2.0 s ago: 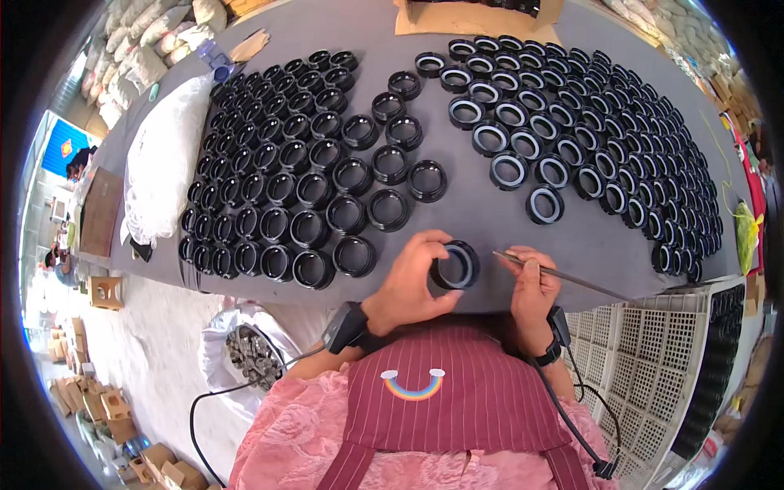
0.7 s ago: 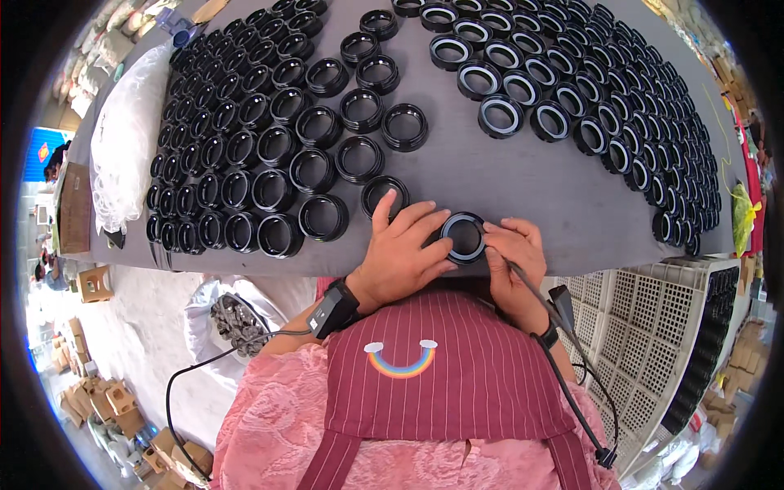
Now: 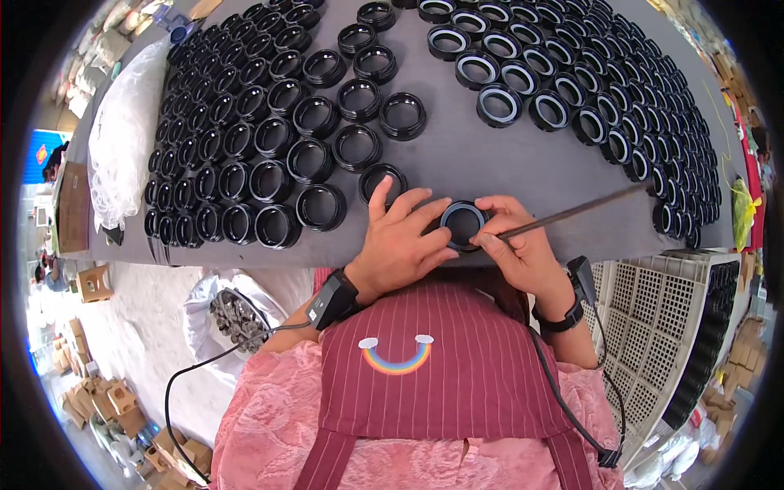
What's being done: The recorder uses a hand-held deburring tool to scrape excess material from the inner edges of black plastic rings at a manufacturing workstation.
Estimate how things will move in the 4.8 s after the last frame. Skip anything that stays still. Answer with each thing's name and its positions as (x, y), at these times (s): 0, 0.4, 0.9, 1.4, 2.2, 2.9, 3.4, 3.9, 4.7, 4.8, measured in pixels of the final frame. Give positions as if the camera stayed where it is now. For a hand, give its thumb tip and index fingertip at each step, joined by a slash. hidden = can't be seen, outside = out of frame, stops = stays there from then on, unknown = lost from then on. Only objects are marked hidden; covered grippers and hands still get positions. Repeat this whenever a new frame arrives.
thin metal deburring tool: (564, 214) (559, 238) (579, 224) (565, 228) (559, 224) (559, 221) (591, 231) (584, 273) (601, 269) (604, 234)
black plastic ring: (463, 225) (464, 225) (467, 218) (444, 151) (435, 152) stops
black plastic ring: (499, 105) (499, 105) (499, 105) (499, 105) (499, 105) (501, 105) (514, 204) (514, 230) stops
black plastic ring: (375, 16) (375, 16) (375, 16) (375, 16) (380, 19) (347, 6) stops
black plastic ring: (356, 39) (356, 39) (356, 39) (356, 39) (361, 48) (330, 29) stops
left hand: (448, 255)/(442, 240) (450, 255)/(445, 239) (457, 225)/(440, 216) (448, 202)/(461, 171) (360, 39)/(384, 19) (471, 109)/(491, 90) (486, 226)/(501, 216) (489, 255)/(496, 237) stops
right hand: (482, 239)/(482, 240) (488, 226)/(492, 225) (549, 205)/(536, 197) (501, 200)/(491, 194) (495, 210)/(488, 207) (496, 209)/(487, 205) (560, 205)/(552, 196) (528, 235)/(528, 228) (538, 233)/(542, 233) (533, 239)/(536, 240)

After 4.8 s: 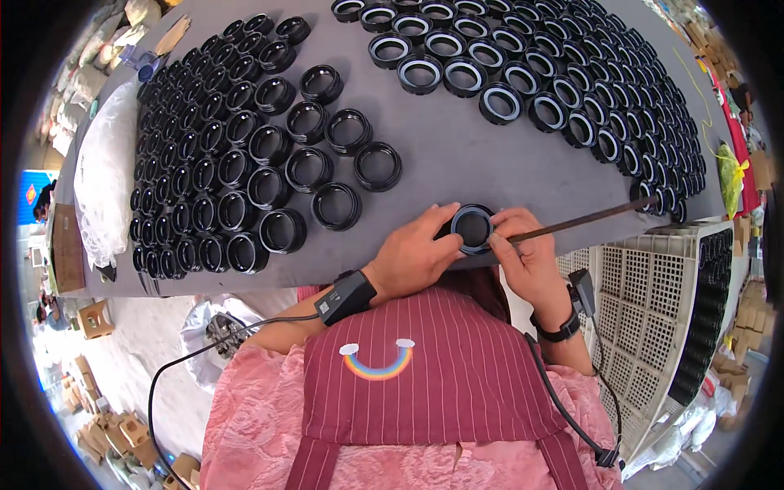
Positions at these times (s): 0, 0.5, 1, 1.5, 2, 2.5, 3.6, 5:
thin metal deburring tool: (570, 223) (527, 293) (547, 238) (552, 239) (568, 251) (584, 259) (570, 245) (554, 211)
black plastic ring: (472, 229) (466, 231) (437, 218) (407, 205) stops
black plastic ring: (420, 75) (420, 75) (420, 75) (422, 73) (489, 227) (489, 230) (484, 225) hidden
left hand: (457, 257)/(457, 242) (460, 257)/(459, 202) (427, 223)/(428, 182) (421, 99)/(416, 94) (461, 254)/(472, 236) (466, 259)/(476, 243) (466, 249)/(466, 242) (394, 234)/(390, 186)
right hand: (493, 237)/(496, 237) (472, 233)/(469, 230) (511, 223)/(503, 222) (508, 229)/(501, 229) (519, 219)/(514, 213) (521, 229)/(519, 226) (489, 238)/(487, 235) (530, 217)/(516, 227)

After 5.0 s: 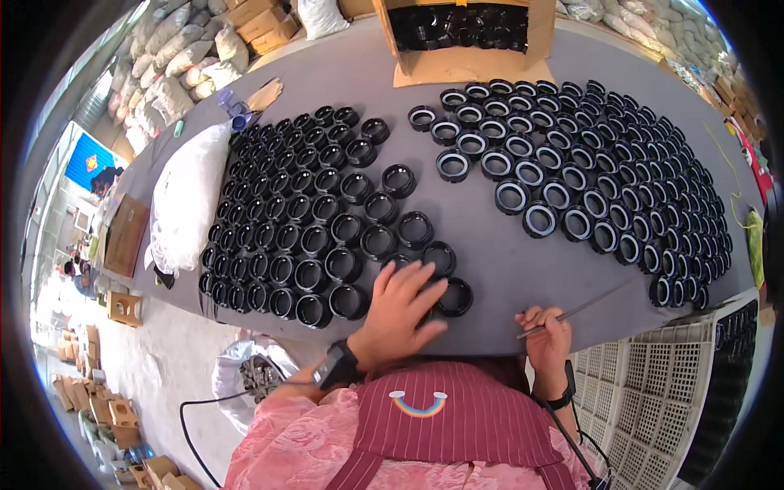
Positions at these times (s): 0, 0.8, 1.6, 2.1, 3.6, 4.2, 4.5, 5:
thin metal deburring tool: (573, 310) (580, 332) (581, 346) (574, 375) (587, 322) (590, 321) (601, 335) (593, 331)
black plastic ring: (453, 165) (518, 310) (517, 318) (516, 320) (476, 245) stops
black plastic ring: (446, 132) (446, 132) (446, 132) (446, 132) (448, 130) (473, 165) (535, 315) (544, 298)
left hand: (438, 320)/(441, 282) (509, 333)/(523, 290) (499, 341)/(500, 331) (499, 340)/(499, 332) (467, 171)/(463, 159) (464, 175)/(466, 159) (528, 302)/(524, 313) (533, 296)/(539, 284)
right hand: (552, 315)/(540, 324) (547, 316)/(539, 315) (523, 334)/(524, 333) (527, 322)/(530, 320) (558, 314)/(551, 317) (566, 313)/(558, 315) (586, 321)/(575, 319) (582, 321)/(572, 321)

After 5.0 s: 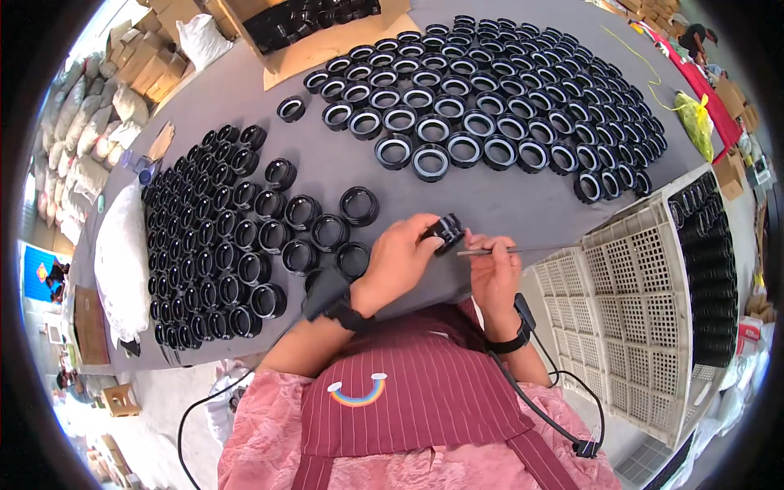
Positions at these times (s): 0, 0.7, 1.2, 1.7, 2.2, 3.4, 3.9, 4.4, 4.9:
thin metal deburring tool: (517, 250) (521, 279) (504, 297) (504, 242) (516, 243) (533, 288) (544, 308) (519, 246) (530, 242)
black plastic ring: (445, 233) (429, 247) (419, 244) (411, 251) hidden (361, 205) stops
black plastic ring: (393, 152) (393, 152) (393, 152) (393, 152) (393, 152) (450, 268) (451, 268) (444, 268) (425, 235)
left hand: (436, 235)/(438, 221) (435, 280)/(431, 265) (437, 279)/(434, 266) (442, 278)/(420, 231) (403, 219)/(394, 188) (447, 296)/(440, 277) (450, 298)/(439, 282) (451, 293)/(437, 245) (429, 257)/(425, 212)
right hand: (500, 243)/(490, 246) (450, 269)/(449, 269) (444, 262)/(443, 257) (462, 248)/(454, 258) (487, 243)/(479, 251) (461, 282)/(460, 280) (474, 269)/(477, 268) (476, 261)/(466, 265) (511, 239)/(500, 244)

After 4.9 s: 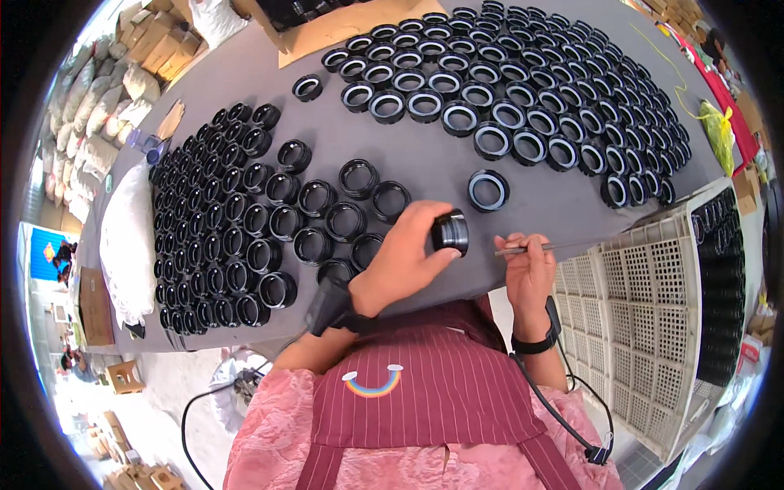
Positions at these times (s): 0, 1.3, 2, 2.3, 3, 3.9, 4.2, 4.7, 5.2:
thin metal deburring tool: (554, 245) (535, 318) (560, 247) (556, 228) (554, 271) (563, 234) (549, 235) (550, 236) (568, 240)
black plastic ring: (450, 233) (455, 271) (436, 250) (427, 244) (407, 230) stops
black plastic ring: (488, 190) (488, 190) (488, 190) (475, 221) (470, 245) (456, 198) (448, 175) (408, 166) (408, 166)
black plastic ring: (387, 107) (387, 107) (387, 107) (387, 107) (387, 107) (387, 107) (387, 107) (388, 109) (423, 132)
black plastic ring: (425, 105) (425, 105) (425, 105) (425, 105) (425, 105) (425, 105) (425, 105) (425, 110) (469, 145)
left hand: (451, 254)/(449, 207) (455, 296)/(445, 241) (435, 268)/(438, 231) (448, 252)/(450, 220) (456, 272)/(454, 256) (447, 178)/(434, 180) (457, 208)/(464, 184) (419, 127)/(418, 117) (457, 166)/(455, 151)
right hand: (535, 241)/(524, 244) (466, 272)/(466, 267) (516, 215)/(511, 209) (484, 230)/(485, 226) (493, 249)/(496, 248) (537, 226)/(526, 227) (519, 230)/(509, 235) (512, 235)/(503, 240) (545, 234)/(533, 237)

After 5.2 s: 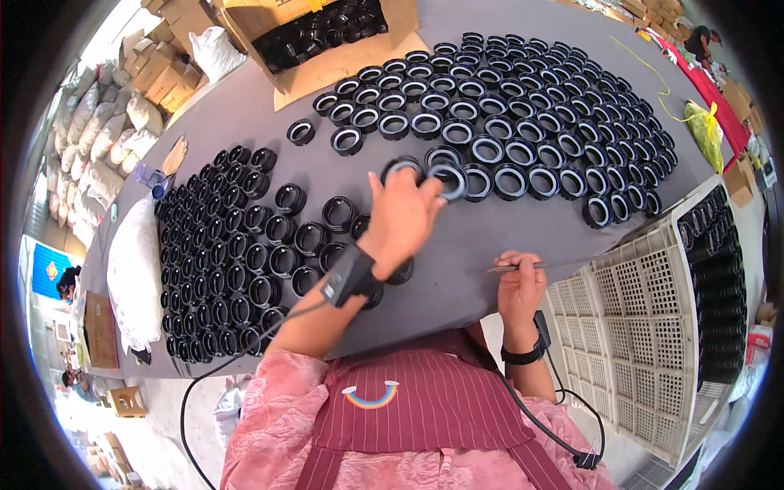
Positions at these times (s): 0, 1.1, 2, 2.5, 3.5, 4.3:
thin metal deburring tool: (549, 263) (550, 289) (533, 325) (520, 275) (525, 274) (560, 247)
black plastic ring: (403, 173) (463, 283) (458, 280) (449, 289) (314, 177) (314, 177)
black plastic ring: (446, 183) (511, 223) stops
black plastic ring: (300, 131) (300, 131) (300, 131) (300, 131) (296, 134) (424, 207)
black plastic ring: (347, 140) (347, 140) (347, 140) (347, 140) (347, 140) (463, 231)
left hand: (437, 202)/(434, 188) (467, 309)/(459, 259) (456, 306)/(453, 294) (463, 308)/(447, 264) (329, 138)/(313, 130) (445, 260)/(447, 239)
right hand: (526, 259)/(514, 264) (497, 281)/(491, 280) (472, 283)/(472, 279) (497, 273)/(485, 278) (487, 277)/(483, 284) (525, 240)/(516, 242)

